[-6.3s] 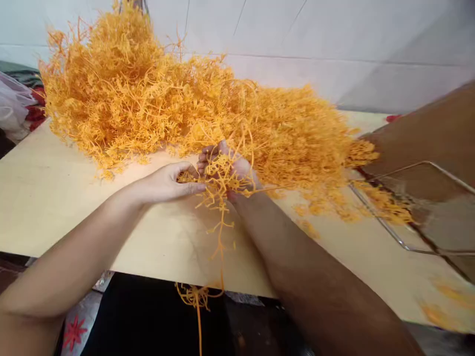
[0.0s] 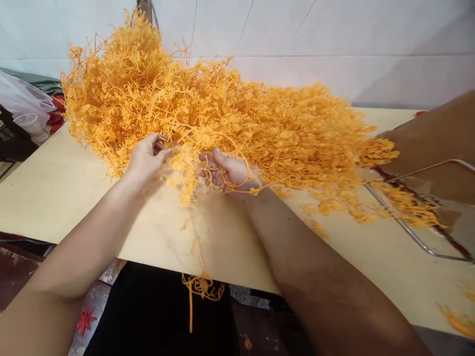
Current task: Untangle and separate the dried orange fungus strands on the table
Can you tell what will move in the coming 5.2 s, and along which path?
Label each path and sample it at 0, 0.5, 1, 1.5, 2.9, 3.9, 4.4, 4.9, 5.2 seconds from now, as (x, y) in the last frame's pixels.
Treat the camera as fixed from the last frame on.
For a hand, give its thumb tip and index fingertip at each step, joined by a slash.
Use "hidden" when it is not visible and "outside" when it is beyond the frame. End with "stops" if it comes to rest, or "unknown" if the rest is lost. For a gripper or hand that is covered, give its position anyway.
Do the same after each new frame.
long tangled orange strand: (189, 193) (195, 193) (199, 196) (170, 184) (171, 188) (183, 190) (183, 189) (172, 189) (188, 190)
bare looped orange stem: (241, 178) (239, 180) (234, 178) (226, 179) (288, 158) (246, 79) (10, 255) hidden hidden
left hand: (173, 152)/(169, 145) (179, 148)/(174, 146) (197, 177)/(189, 176) (155, 152)/(157, 142) (168, 161)/(173, 155) (183, 170)/(182, 173) (181, 169)/(179, 174) (178, 154)/(174, 155) (181, 153)/(179, 155)
right hand: (210, 147)/(200, 161) (203, 156)/(207, 165) (199, 157)/(204, 166) (200, 168)/(218, 145) (273, 119)/(267, 131) (197, 92)/(208, 108) (30, 233)/(31, 221) (154, 156)/(168, 165) (196, 139)/(201, 161)

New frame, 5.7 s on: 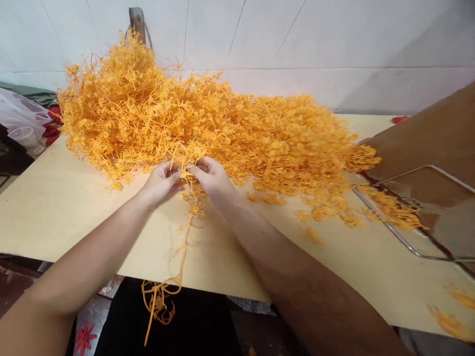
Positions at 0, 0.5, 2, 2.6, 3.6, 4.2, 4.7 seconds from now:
long tangled orange strand: (193, 203) (203, 194) hidden (194, 204) (197, 200) (191, 201) (200, 199)
left hand: (187, 175)/(182, 170) (177, 171)/(181, 166) (315, 87)/(308, 100) (166, 148)/(167, 149) (177, 168)/(177, 176) (181, 170)/(179, 178) unknown
right hand: (182, 163)/(190, 165) (199, 156)/(209, 162) unknown

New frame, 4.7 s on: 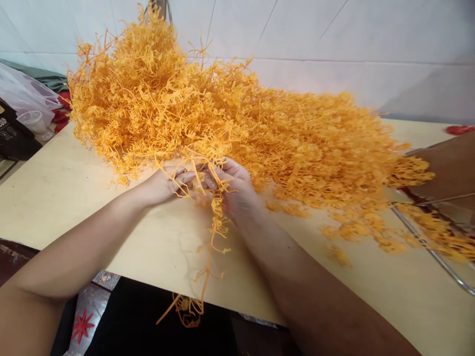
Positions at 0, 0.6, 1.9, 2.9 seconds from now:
long tangled orange strand: (214, 203) (223, 202) (204, 217) (204, 213)
right hand: (206, 166)/(208, 169) (216, 175)/(224, 182) (186, 177)/(191, 186) (190, 173)/(191, 180)

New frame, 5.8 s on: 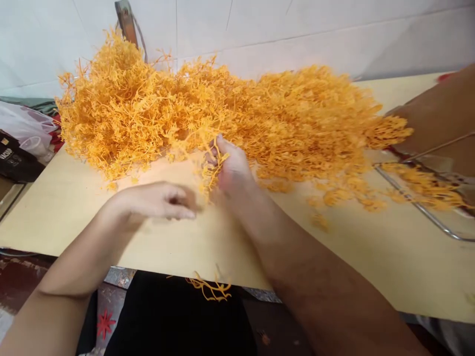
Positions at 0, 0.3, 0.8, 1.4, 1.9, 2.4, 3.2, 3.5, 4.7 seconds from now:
long tangled orange strand: (199, 177) (210, 175) (227, 194) (198, 186) (207, 178) (229, 173) (220, 183) (220, 185) (191, 177)
left hand: (198, 219)/(190, 217) (224, 335)/(226, 284) (203, 137)/(198, 145) (151, 125)/(148, 133) (156, 126)/(156, 123) (215, 175)/(208, 140) (226, 185)/(212, 175) (220, 187)/(207, 155) (190, 153)/(179, 147)

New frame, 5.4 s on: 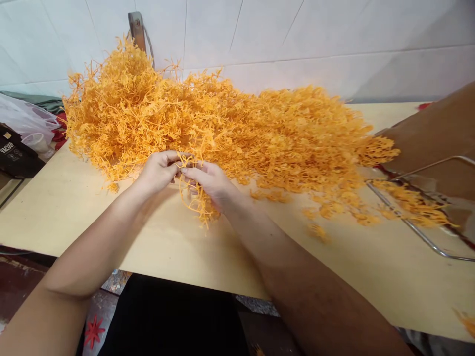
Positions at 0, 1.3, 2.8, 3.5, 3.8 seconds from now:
long tangled orange strand: (197, 190) (181, 213) (214, 195) (215, 197) (235, 187)
left hand: (180, 168)/(193, 165) (285, 151)/(274, 146) (93, 283)/(90, 268) (107, 327)/(122, 315) (207, 230)/(217, 228)
right hand: (179, 167)/(180, 173) (151, 205)/(152, 195) (209, 145)/(212, 160) (228, 213)/(226, 211) (223, 174)/(230, 174)

